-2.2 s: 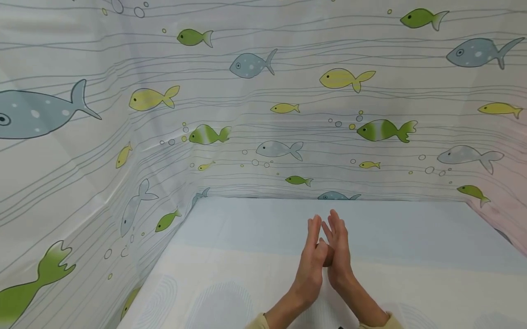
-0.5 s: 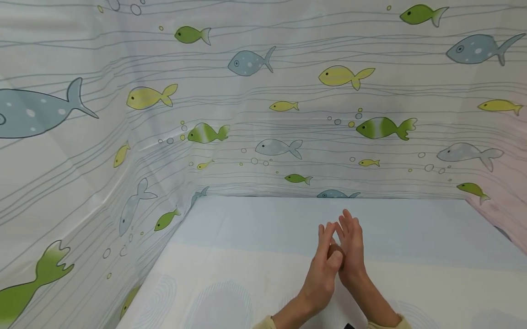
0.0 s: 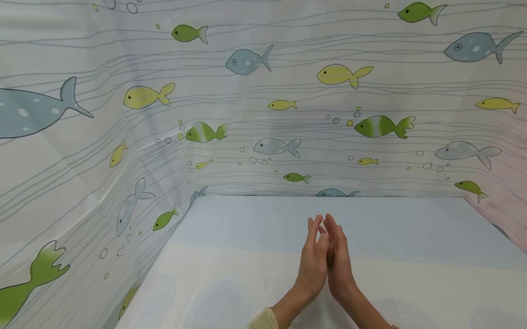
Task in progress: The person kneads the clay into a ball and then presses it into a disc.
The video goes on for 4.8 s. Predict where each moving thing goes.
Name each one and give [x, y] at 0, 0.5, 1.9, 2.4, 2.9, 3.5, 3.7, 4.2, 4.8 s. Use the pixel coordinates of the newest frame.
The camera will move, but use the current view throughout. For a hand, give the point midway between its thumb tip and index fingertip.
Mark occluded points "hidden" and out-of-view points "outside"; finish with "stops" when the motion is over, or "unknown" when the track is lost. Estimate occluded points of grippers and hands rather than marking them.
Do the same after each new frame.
brown clay ball: [329, 255] [317, 253] [329, 258] [315, 257] [315, 256] [326, 260] [326, 259] [312, 257] [310, 253]
left hand: [319, 225] [301, 218] [319, 227] [301, 219] [299, 222] [317, 235] [316, 231] [299, 217] [291, 215]
right hand: [330, 221] [323, 223] [331, 225] [321, 228] [324, 223] [329, 218] [327, 223] [317, 231] [319, 232]

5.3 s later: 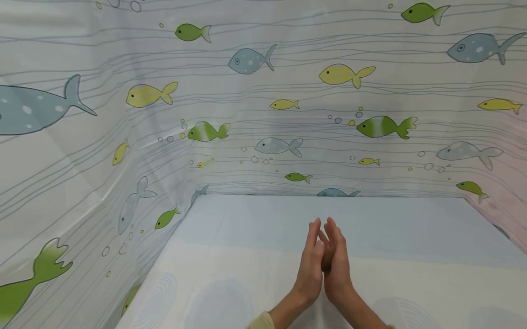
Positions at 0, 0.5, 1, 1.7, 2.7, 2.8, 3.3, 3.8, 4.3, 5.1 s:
brown clay ball: [325, 260] [333, 257] [319, 258] [319, 256] [331, 257] [326, 257] [307, 246] [306, 245] [327, 263] hidden
left hand: [315, 230] [325, 241] [306, 221] [301, 220] [319, 237] [315, 233] [291, 205] [287, 198] [292, 215] [293, 246]
right hand: [329, 223] [341, 218] [323, 233] [329, 229] [336, 218] [329, 220] [304, 232] [301, 242] [317, 258] [322, 276]

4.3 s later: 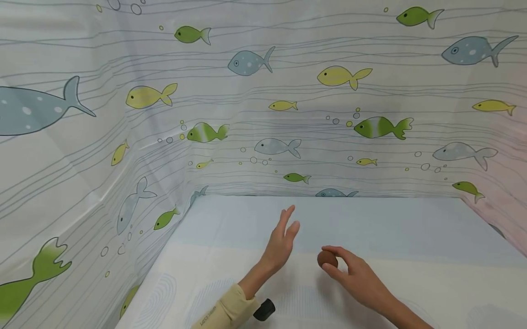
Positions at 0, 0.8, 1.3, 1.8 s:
left hand: [292, 214] [293, 244] unknown
right hand: [317, 256] [321, 274] [311, 279] [308, 282]

